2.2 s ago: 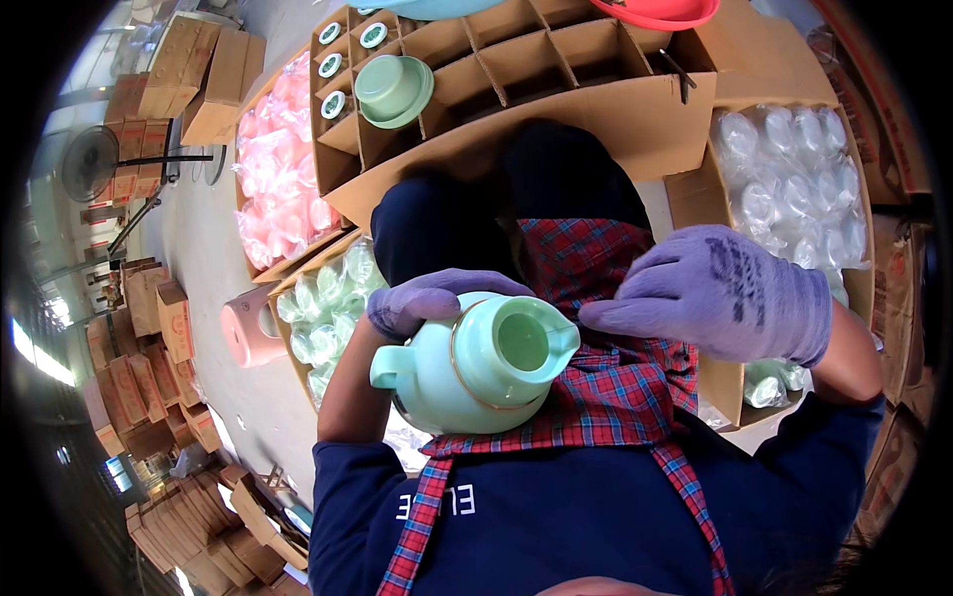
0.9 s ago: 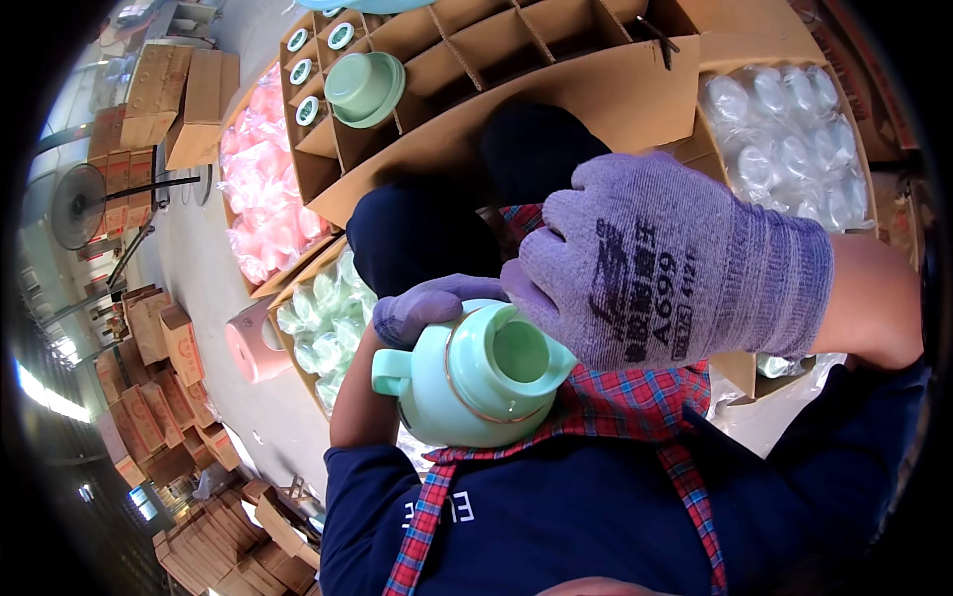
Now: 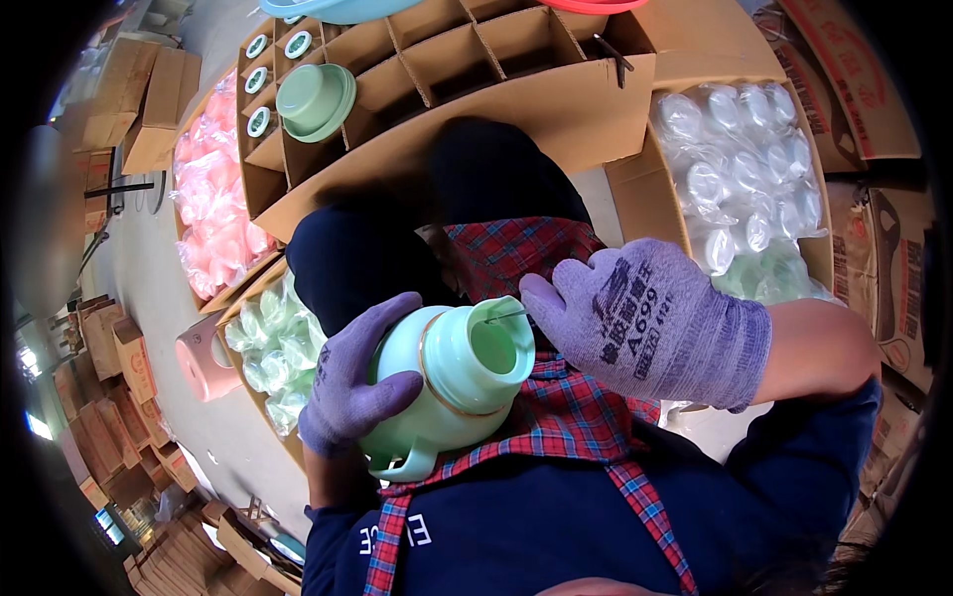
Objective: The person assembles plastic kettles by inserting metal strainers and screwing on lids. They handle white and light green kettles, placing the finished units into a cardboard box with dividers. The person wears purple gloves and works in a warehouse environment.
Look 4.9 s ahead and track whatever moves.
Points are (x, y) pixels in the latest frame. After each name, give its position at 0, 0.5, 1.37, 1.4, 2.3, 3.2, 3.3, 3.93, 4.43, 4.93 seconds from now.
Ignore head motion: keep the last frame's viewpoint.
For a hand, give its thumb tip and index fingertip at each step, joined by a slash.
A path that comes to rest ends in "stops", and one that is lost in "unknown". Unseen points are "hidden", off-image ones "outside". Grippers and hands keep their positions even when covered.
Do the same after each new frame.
light green kettle body: (444, 381) (453, 386) (443, 385) (447, 384) (423, 283) (399, 241) (399, 241) (483, 302) (583, 277) (597, 290)
thin metal scraper: (509, 314) (549, 340) (561, 268) (540, 267) outside outside stops
shiny silver flask liner: (259, 122) (259, 122) (259, 122) (259, 122) (259, 122) (191, 122) (180, 110) (542, 168) (550, 293) (572, 303)
left hand: (422, 386)/(412, 300) (441, 393)/(416, 307) (452, 434)/(385, 329) (454, 437)/(386, 326) (389, 233)/(382, 245) (181, 128)/(163, 115) (147, 137)/(134, 121) (445, 377)/(367, 271) (540, 415)/(438, 251) (531, 445)/(390, 238)
right hand: (570, 327)/(578, 292) (606, 371)/(603, 347) (577, 296)/(556, 293) (564, 323)/(538, 305) (601, 8)/outside (387, 90)/(384, 45) (340, 65)/(347, 32) (593, 163)/(547, 72) (603, 279)/(601, 215) (604, 259)/(613, 194)

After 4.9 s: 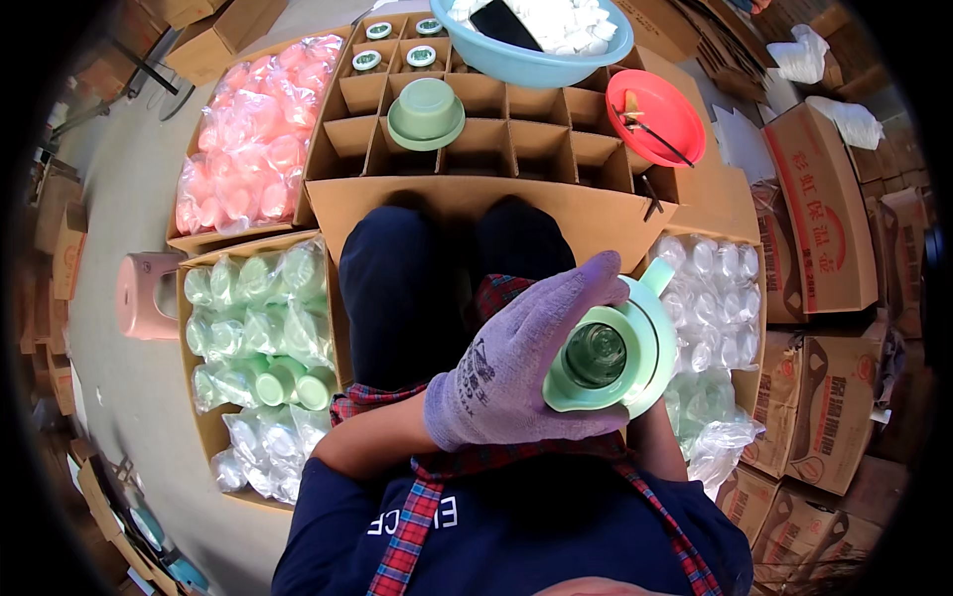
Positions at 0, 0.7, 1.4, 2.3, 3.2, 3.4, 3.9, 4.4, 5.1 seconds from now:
light green kettle body: (614, 350) (576, 288) (489, 276) (498, 274) (504, 302) (495, 291) (485, 296) (486, 292) (515, 366)
shiny silver flask liner: (596, 355) (548, 308) (488, 251) (498, 262) hidden hidden hidden hidden hidden
light green cup lid: (426, 107) (426, 107) (393, 87) (366, 105) stops
round green base with black center: (426, 125) (426, 125) (426, 125) (500, 116) (501, 232) (501, 240) (501, 240) (500, 225) (558, 339)
left hand: (609, 422)/(603, 254) (507, 352)/(469, 257) (410, 99)/(367, 58) (389, 124)/(361, 80) (465, 265)/(490, 246) (439, 224)/(440, 195) (442, 234)/(444, 202) (445, 218)/(465, 188) (477, 341)/(458, 329)
right hand: (599, 339)/(616, 294) (681, 309)/(646, 275) (473, 221)/(494, 219) (497, 148)/(515, 85) (557, 265)/(523, 248) (564, 372)/(515, 301) (524, 329)/(510, 241) (537, 348)/(511, 232) (587, 360)/(565, 329)

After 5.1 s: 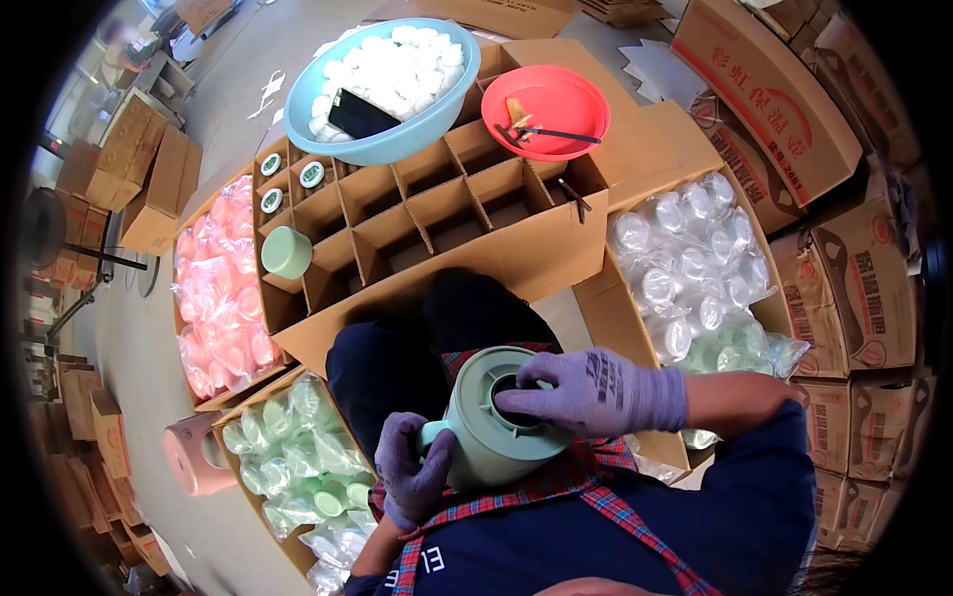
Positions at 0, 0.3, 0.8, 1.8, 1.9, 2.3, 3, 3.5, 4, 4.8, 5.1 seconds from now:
light green kettle body: (494, 432) (492, 408) (484, 457) (423, 370) (426, 375) (454, 353) (436, 368) (452, 387) (449, 400) (467, 401) (453, 395)
light green cup lid: (286, 252) (286, 252) (286, 252) (286, 252) (286, 252) (286, 252) (286, 252) (286, 252) (368, 268) (452, 295) (421, 311)
round green base with black center: (514, 402) (514, 397) (511, 460) hidden hidden hidden hidden hidden hidden hidden hidden
dark metal pronged wrench: (575, 200) (568, 268) (534, 458) (585, 200) (569, 195) (562, 202) stops
white stopper: hidden hidden hidden hidden hidden hidden (386, 279) (443, 325) (428, 331) hidden hidden
left hand: (444, 430)/(424, 426) (441, 421)/(412, 415) (480, 397)/(465, 385) (385, 438)/(392, 398) (391, 443)/(403, 407) (425, 390)/(401, 386) (380, 389)/(397, 373) (406, 415)/(409, 391) (401, 425)/(402, 394) (548, 438)/(508, 396) (538, 419)/(498, 379)
right hand: (539, 418)/(506, 399) (564, 191)/(580, 187) (576, 477)/(548, 461) (589, 208)/(589, 186) (574, 197)/(574, 176) (564, 199)/(574, 185) (409, 267)/(364, 230) (365, 294)/(336, 267) (379, 287)/(320, 251) (461, 278)/(444, 262) (421, 292)/(405, 263)

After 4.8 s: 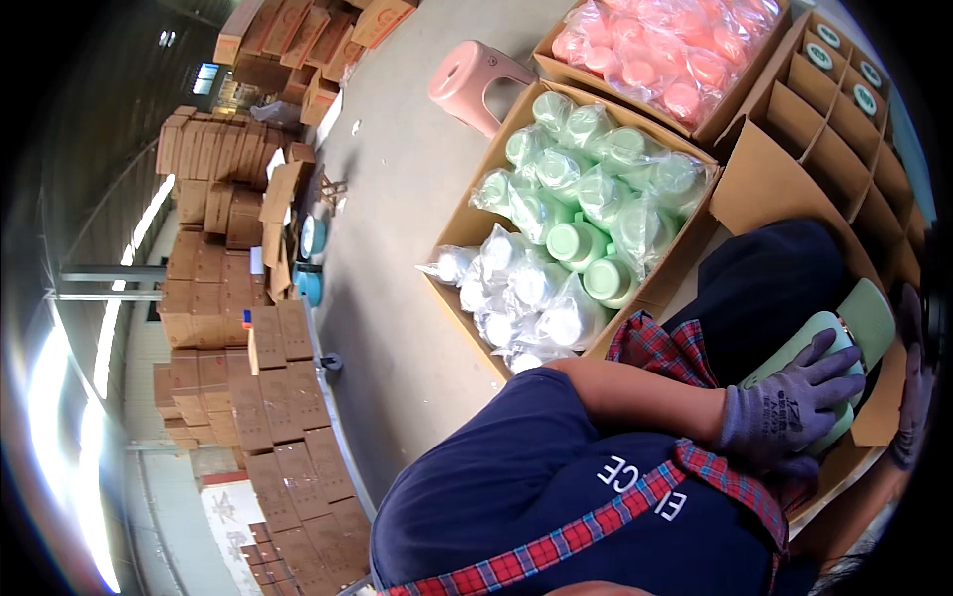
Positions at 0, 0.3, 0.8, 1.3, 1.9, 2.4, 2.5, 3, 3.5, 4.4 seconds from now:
light green kettle body: (804, 380) (795, 357) (797, 374) stops
light green cup lid: (867, 317) (844, 286) (858, 309) (859, 301) stops
clear plastic bag: hidden hidden hidden (554, 172) (908, 202) (884, 193) (880, 192) (909, 248) (862, 280) (849, 360)
left hand: (794, 477)/(827, 424) (803, 457)/(831, 404) (720, 330)/(728, 294) (557, 143)/(556, 148) (853, 219)/(860, 169) (869, 195)/(866, 169) (838, 173)/(835, 151) (844, 188)/(838, 172) (785, 273)/(793, 253) (711, 368)/(735, 359)
right hand: (883, 324)/(880, 293) (860, 282)/(869, 251) (882, 297)/(884, 273) (911, 335)/(923, 296) unknown

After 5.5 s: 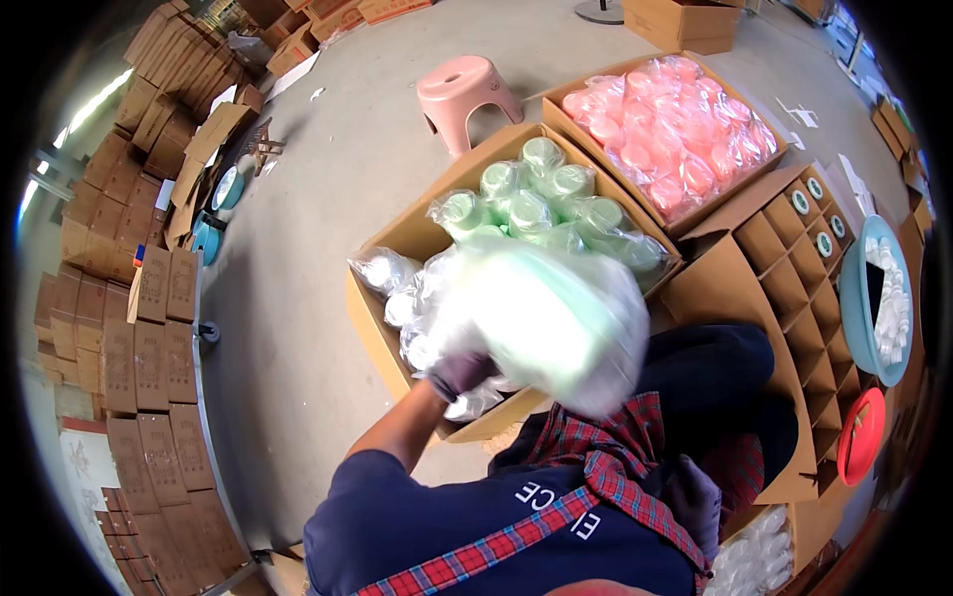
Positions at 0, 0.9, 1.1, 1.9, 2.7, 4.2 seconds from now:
light green kettle body: (543, 325) (410, 259) (428, 243) hidden hidden hidden
light green cup lid: hidden (407, 247) (428, 230) hidden hidden hidden
clear plastic bag: (543, 325) (411, 257) (430, 239) hidden hidden hidden
light green kettle body: (553, 326) (553, 326) (553, 326) (548, 306) (758, 441) (765, 419)
light green cup lid: (550, 327) (550, 327) (550, 327) (498, 307) hidden hidden
round green base with black center: hidden hidden hidden hidden (789, 390) (825, 322)
left hand: (505, 340)/(513, 317) (419, 284)/(415, 285) (427, 250)/(421, 246) (537, 253)/(529, 246) (795, 364)/(796, 362) (831, 332)/(839, 301)
right hand: (674, 483)/(682, 458) (670, 456)/(674, 435) (667, 462)/(673, 440) (696, 479)/(708, 456) (781, 419)/(804, 398) (834, 337)/(830, 334)

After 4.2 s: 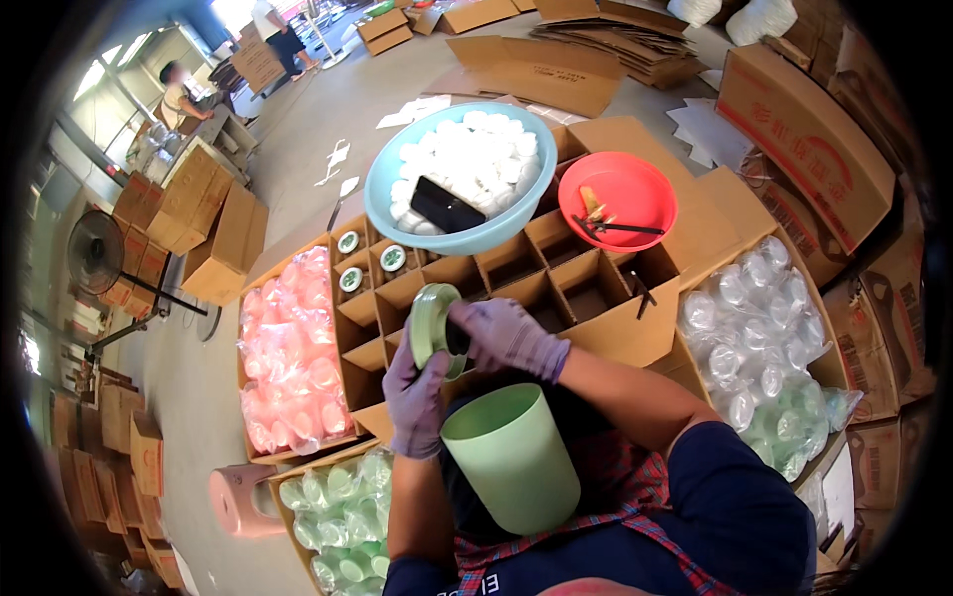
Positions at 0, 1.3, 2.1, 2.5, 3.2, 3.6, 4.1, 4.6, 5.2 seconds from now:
thin metal scraper: (625, 228) (625, 228) (625, 228) (625, 228) (620, 222) (664, 344) (654, 472) (631, 492) (630, 480)
light green kettle body: (511, 459) (373, 456) (429, 478) (503, 514) (549, 493) (558, 473) (553, 525) (561, 525) (565, 522)
round green base with black center: (439, 331) (389, 336) stops
left hand: (435, 352)/(415, 314) (323, 481)/(332, 454) (394, 484)/(414, 431) (512, 562)/(494, 465) (554, 552)/(579, 493) (552, 524)/(564, 480) (521, 539)/(530, 488) (529, 542)/(537, 488) (531, 541)/(535, 492)
right hand: (451, 329)/(460, 313) (543, 296)/(550, 233) (470, 541)/(432, 476) (554, 515)/(539, 449) (640, 233)/(626, 219) (665, 362)/(644, 347) (681, 461)/(660, 452) (668, 491)/(651, 476) (661, 485)/(656, 469)

